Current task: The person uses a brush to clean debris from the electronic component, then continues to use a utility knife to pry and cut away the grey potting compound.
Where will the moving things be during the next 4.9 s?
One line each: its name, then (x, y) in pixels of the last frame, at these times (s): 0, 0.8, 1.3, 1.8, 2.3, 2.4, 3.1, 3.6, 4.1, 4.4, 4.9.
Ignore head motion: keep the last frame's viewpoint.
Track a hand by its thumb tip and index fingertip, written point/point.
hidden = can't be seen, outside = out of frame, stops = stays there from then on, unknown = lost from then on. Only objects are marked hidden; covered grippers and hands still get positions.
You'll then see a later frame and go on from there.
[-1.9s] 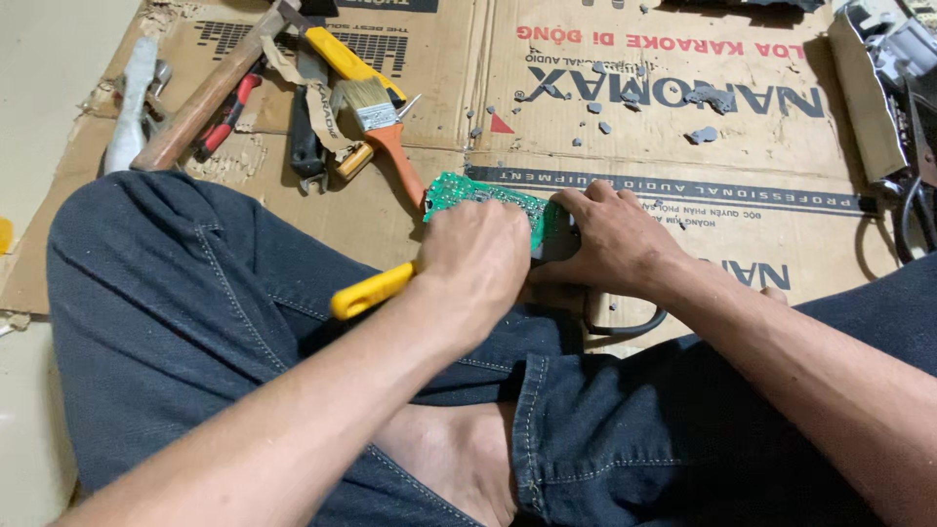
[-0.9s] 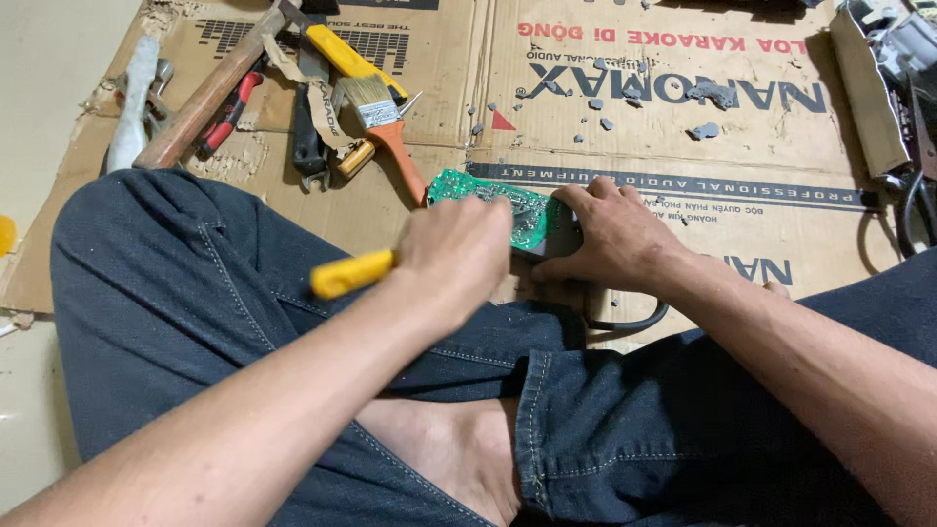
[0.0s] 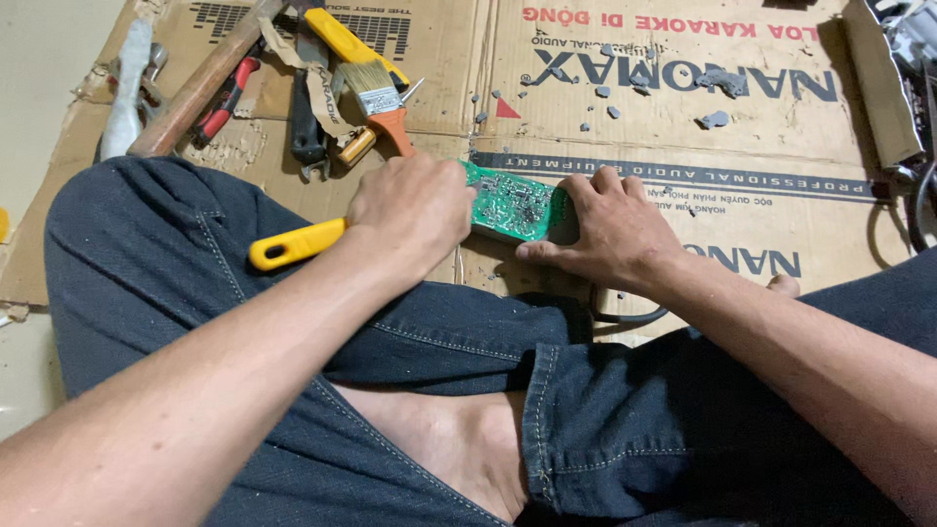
yellow utility knife: (312, 240) hidden hidden hidden (318, 126) (323, 106) (358, 101) (330, 128) (298, 161) stops
left hand: (466, 198)/(447, 208) (477, 204)/(474, 207) (477, 200)/(489, 212) (457, 182)/(447, 194) (459, 208)/(449, 216) (462, 203)/(450, 212) (473, 221)/(455, 230) (463, 225)/(458, 228) (460, 209)/(448, 216) (457, 213)/(445, 223) (459, 206)/(449, 213)
right hand: (517, 251)/(564, 194) (514, 251)/(565, 194) (516, 249)/(566, 192) (566, 252)/(544, 175) (563, 242)/(590, 132) (558, 243)/(588, 131) (552, 247)/(579, 129) (551, 247)/(577, 129) (528, 271)/(530, 155) (526, 265)/(535, 164) (515, 258)/(537, 162)

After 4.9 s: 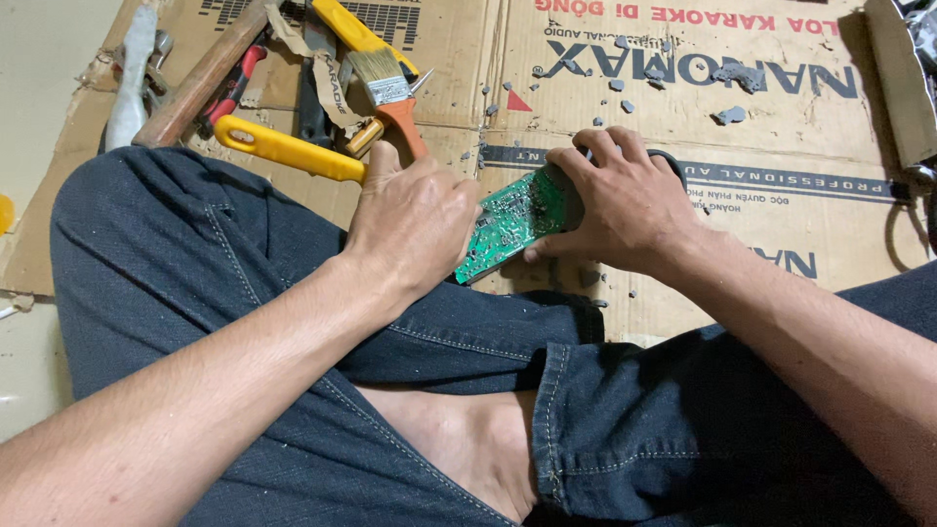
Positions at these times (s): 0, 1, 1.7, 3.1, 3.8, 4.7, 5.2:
yellow utility knife: (307, 157) (333, 156) (331, 151) (307, 179) (373, 77) (357, 285) (414, 318)
green circuit board in grey potting compound: (531, 209) (528, 209) (534, 211) (549, 205) (548, 206) (548, 192) (550, 192)
left hand: (469, 202)/(458, 209) (487, 236)/(476, 237) (460, 212)/(454, 219) (470, 201)/(458, 205) (483, 196)/(480, 201) (483, 228)/(480, 238) (485, 200)/(493, 224)
right hand: (525, 256)/(549, 159) (522, 257)/(546, 160) (524, 260)/(550, 162) (528, 244)/(595, 184) (526, 245)/(592, 181) (520, 226)/(598, 177) (535, 227)/(598, 178)

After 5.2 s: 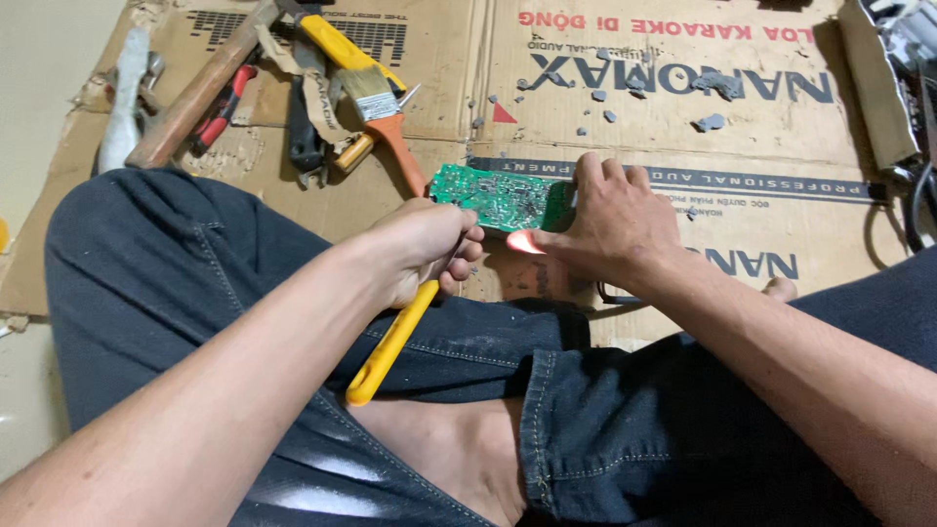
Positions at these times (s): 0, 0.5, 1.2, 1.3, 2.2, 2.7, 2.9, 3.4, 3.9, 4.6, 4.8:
yellow utility knife: (401, 329) (417, 335) (428, 340) (420, 336) (435, 343) (424, 327) (438, 342) (437, 335) (444, 335) (460, 330) (452, 331)
left hand: (469, 212)/(477, 235) (462, 216)/(474, 232) (462, 220)/(479, 237) (460, 217)/(477, 233) (439, 204)/(463, 237) (458, 219)/(474, 231) (459, 209)/(479, 238) (462, 214)/(481, 235) (461, 208)/(482, 230) (456, 210)/(478, 228) (468, 212)/(487, 226)

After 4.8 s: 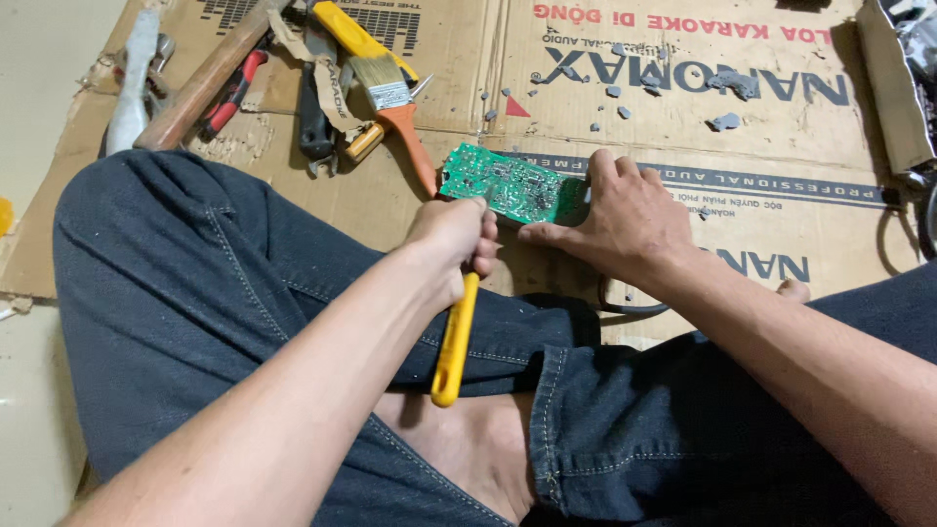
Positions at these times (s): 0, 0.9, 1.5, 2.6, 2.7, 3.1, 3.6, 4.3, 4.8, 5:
yellow utility knife: (458, 325) (358, 198) (321, 262) (483, 199) (389, 286) (389, 291) (468, 317) (460, 306) (492, 333) (502, 341)
green circuit board in grey potting compound: (540, 193) (551, 177) (555, 177) (554, 180) (549, 182) (554, 183) stops
left hand: (478, 205)/(497, 220) (447, 138)/(470, 155) (470, 208)/(450, 216) (469, 209)/(451, 223) (490, 213)/(489, 225) (488, 214)/(487, 228) (506, 202)/(517, 221) (501, 203)/(509, 209) (508, 202)/(523, 233) (504, 207)/(524, 243)
right hand: (517, 231)/(596, 188) (542, 216)/(585, 154) (543, 211)/(583, 146) (532, 216)/(589, 168) (520, 220)/(587, 176) (536, 219)/(590, 179) (536, 227)/(591, 178) stops

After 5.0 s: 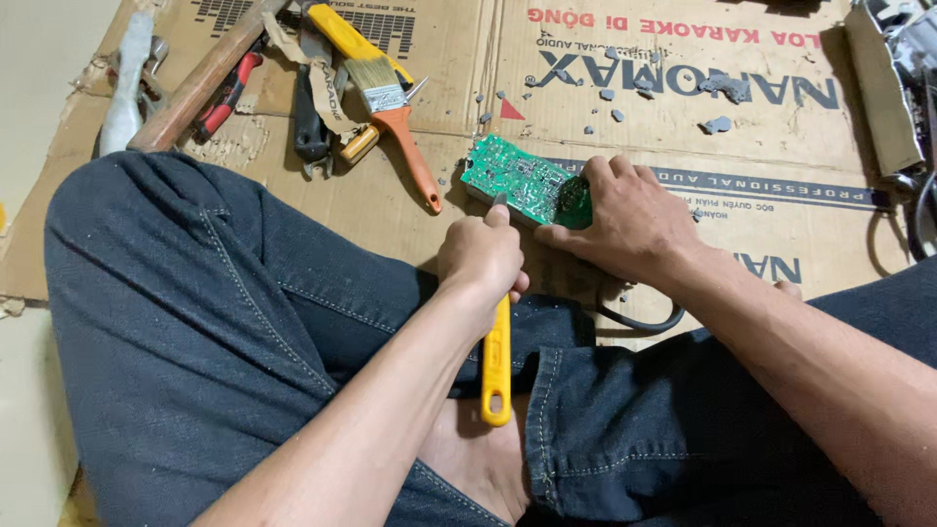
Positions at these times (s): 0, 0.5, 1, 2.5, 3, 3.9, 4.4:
yellow utility knife: (498, 343) (483, 332) (475, 326) (321, 211) (343, 210) (355, 257) (341, 222)
green circuit board in grey potting compound: (550, 190) (550, 189) (550, 191) (579, 187) stops
left hand: (500, 209)/(520, 244) (496, 206)/(514, 228) (493, 205)/(509, 223) (465, 188)/(461, 192) (496, 197)/(479, 204) (501, 204)/(483, 209) (468, 214)/(468, 225)
right hand: (532, 230)/(587, 183) (533, 231)/(590, 183) (536, 232)/(591, 184) (506, 306)/(506, 302) (577, 218)/(624, 136) (569, 223)/(622, 160) (570, 219)/(623, 160)

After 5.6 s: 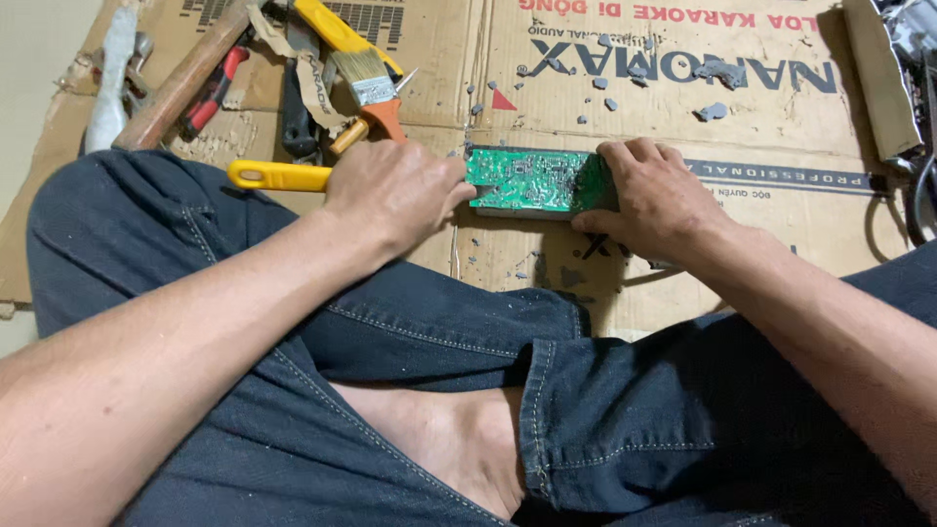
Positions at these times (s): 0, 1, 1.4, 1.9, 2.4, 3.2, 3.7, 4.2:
yellow utility knife: (296, 177) (288, 167) (301, 142) (294, 163) (304, 157) (315, 129) (338, 75) (305, 122)
green circuit board in grey potting compound: (570, 181) (552, 187) stops
left hand: (454, 183)/(439, 191) (452, 191)/(442, 188) (469, 191)/(440, 203) (469, 208)/(443, 220) (468, 196)/(442, 197) (477, 193)/(439, 200) (459, 185)/(432, 182) (466, 200)/(427, 201)
right hand: (568, 219)/(600, 151) (583, 220)/(570, 137) (525, 233)/(553, 140) (514, 223)/(550, 142) (514, 226)/(550, 144) (515, 223)/(551, 144) (527, 232)/(549, 142) (527, 230)/(550, 143)

